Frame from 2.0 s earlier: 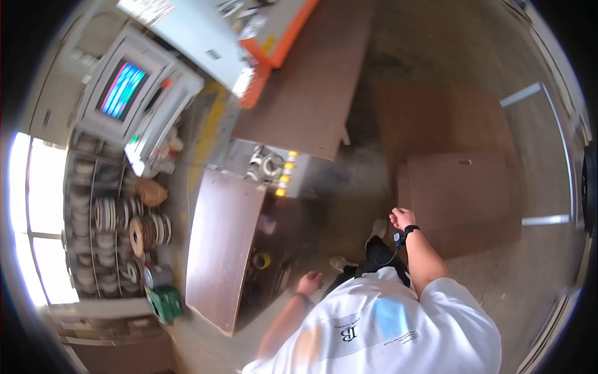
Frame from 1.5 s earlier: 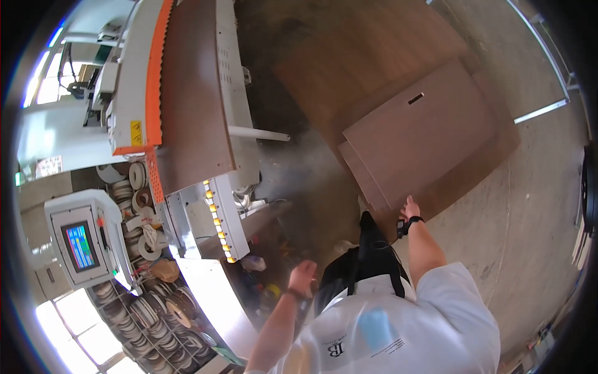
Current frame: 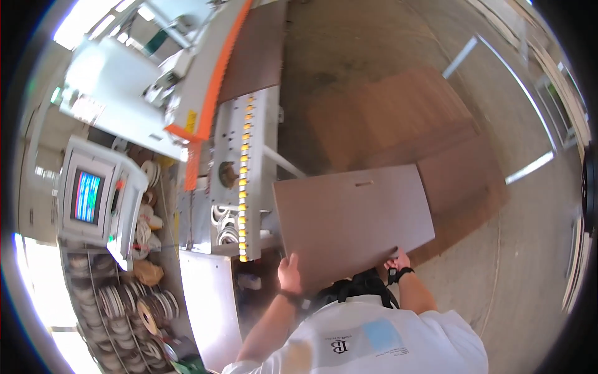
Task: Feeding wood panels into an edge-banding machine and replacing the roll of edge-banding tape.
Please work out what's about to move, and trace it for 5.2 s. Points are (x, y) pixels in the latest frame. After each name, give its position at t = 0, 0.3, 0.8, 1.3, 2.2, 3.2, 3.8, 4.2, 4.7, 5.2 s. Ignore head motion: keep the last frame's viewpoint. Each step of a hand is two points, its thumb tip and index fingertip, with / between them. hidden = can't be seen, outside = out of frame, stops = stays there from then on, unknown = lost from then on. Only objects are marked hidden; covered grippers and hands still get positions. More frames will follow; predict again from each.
brown wood panel with a slot: (353, 224) (324, 227) (250, 244) (215, 257) (208, 255) (186, 86) stops
long brown wood panel: hidden hidden hidden (407, 201) (407, 201) (407, 201) (404, 191) (402, 188) (396, 204) (348, 243)
left hand: (292, 256)/(294, 257) (270, 274)/(276, 277) (254, 313)/(260, 308) (245, 311)/(250, 303) (261, 309)/(270, 313) (308, 321)/(309, 321) (314, 295)/(316, 295) (317, 289)/(318, 290) (339, 243)/(340, 243) (267, 287)/(273, 287)
right hand: (396, 245)/(390, 250) (383, 239)/(379, 245) (316, 223)/(317, 225) (263, 250)/(268, 228) (267, 248)/(270, 233) (378, 245)/(380, 249) (381, 234)/(373, 241) (383, 234)/(371, 239) (353, 261)/(346, 266) (401, 243)/(394, 247)

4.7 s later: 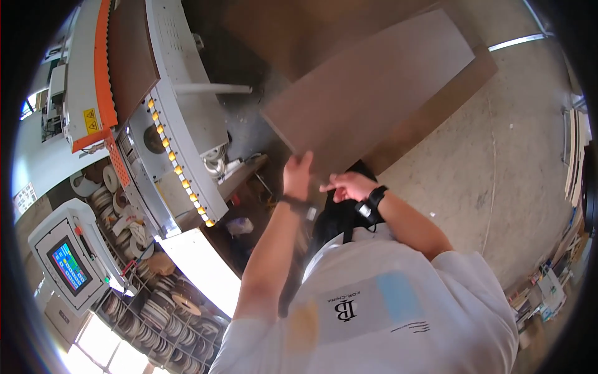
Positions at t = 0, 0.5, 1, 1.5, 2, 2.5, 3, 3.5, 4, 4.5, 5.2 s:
long brown wood panel: (369, 93) (309, 175) (234, 253) (189, 293) (182, 302) (180, 303) (173, 301) (165, 285) (153, 259) (129, 219) (84, 55)
long brown wood panel: hidden hidden hidden hidden (381, 94) (381, 94) (381, 94) (381, 94) (381, 94) (381, 94) (383, 62)
left hand: (309, 155)/(311, 153) (248, 240)/(256, 236) (245, 282)/(251, 274) (279, 302)/(282, 296) (279, 299)/(285, 297) (279, 300)/(285, 296) (279, 297)/(287, 294) (266, 278)/(274, 277) (250, 251)/(259, 250) (227, 227)/(236, 226) (306, 224)/(306, 226)
right hand: (335, 170)/(329, 177) (387, 130)/(380, 135) (343, 127)/(341, 133) (233, 184)/(243, 185) (203, 204)/(218, 200) (205, 206)/(208, 195) (201, 218)/(201, 196) (176, 186)/(182, 162) (316, 119)/(319, 116) (382, 127)/(381, 130) (369, 125)/(361, 135)

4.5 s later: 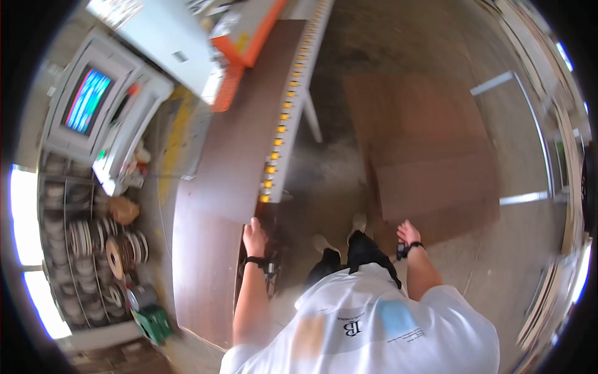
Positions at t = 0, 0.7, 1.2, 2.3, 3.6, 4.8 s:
long brown wood panel: (248, 126) (295, 1) stops
long brown wood panel: (435, 187) (435, 175) (441, 172) (379, 197) (216, 225) (215, 215)
left hand: (257, 219)/(263, 224) (316, 261)/(314, 264) (356, 213)/(352, 215) (274, 232)/(282, 238) (237, 313)/(246, 314) (239, 312)/(249, 315)
right hand: (407, 221)/(402, 225) (392, 219)/(381, 224) (391, 222)/(374, 227) (403, 219)/(395, 223) (273, 192)/(273, 185) (264, 186)/(263, 180)

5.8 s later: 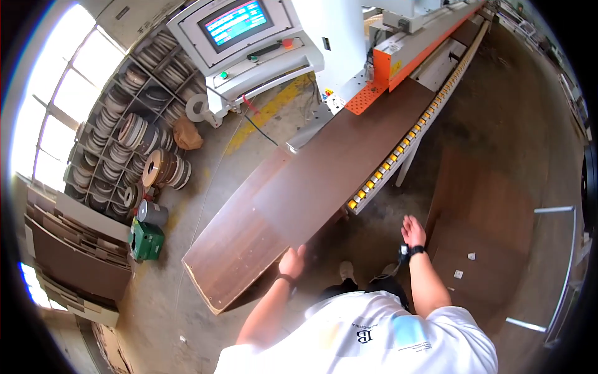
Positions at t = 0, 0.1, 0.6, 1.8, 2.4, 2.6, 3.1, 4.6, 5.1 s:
long brown wood panel: (336, 161) (360, 155) (431, 146) (460, 17) stops
narrow brown wood panel with white label: (465, 277) (465, 277) (465, 277) (458, 269) (420, 238) (393, 208) (329, 184) (322, 160) (324, 160)
left hand: (301, 248)/(295, 257) (308, 239)/(301, 251) (328, 217)/(326, 229) (435, 261)/(432, 259) (374, 241)/(376, 238) (314, 236)/(313, 229) (268, 249)/(260, 244) (274, 248)/(271, 243) (276, 247)/(274, 244)
right hand: (414, 213)/(408, 211) (424, 248)/(419, 249) (418, 285)/(415, 284) (430, 275)/(423, 276) (453, 254)/(447, 251) (428, 220)/(426, 217) (354, 183)/(353, 187) (350, 168)/(349, 166) (349, 169)/(347, 166)

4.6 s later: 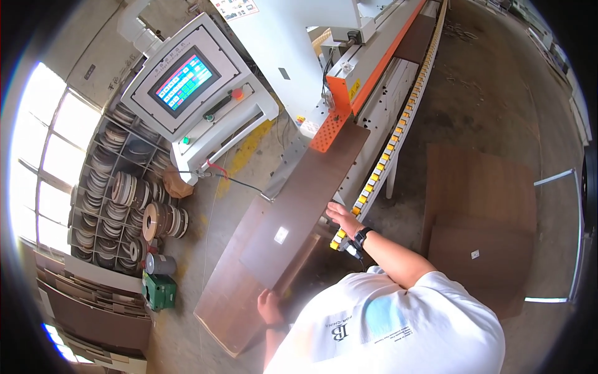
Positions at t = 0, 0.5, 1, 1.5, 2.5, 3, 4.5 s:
narrow brown wood panel with white label: (301, 204) (303, 197) (301, 186) (313, 177) (473, 44) stops
left hand: (272, 294)/(269, 289) (274, 293)/(272, 290) (281, 287)/(279, 286) (296, 269)/(295, 264) (333, 283)/(333, 280) (323, 293)/(325, 291) (335, 283)/(336, 280)
right hand: (328, 209)/(329, 203) (327, 211)/(327, 204) (331, 205)/(328, 200) (354, 171)/(351, 166) (438, 275)/(436, 275) (451, 282)/(443, 285) (444, 295)/(440, 295)

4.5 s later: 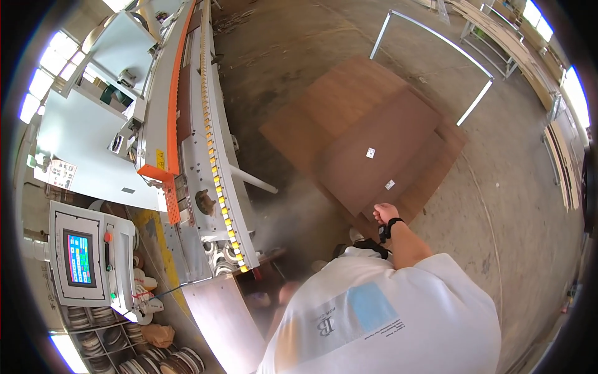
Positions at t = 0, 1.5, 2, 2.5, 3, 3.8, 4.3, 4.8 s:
left hand: (298, 287)/(298, 284) (304, 298)/(305, 297) (304, 295)/(305, 294) stops

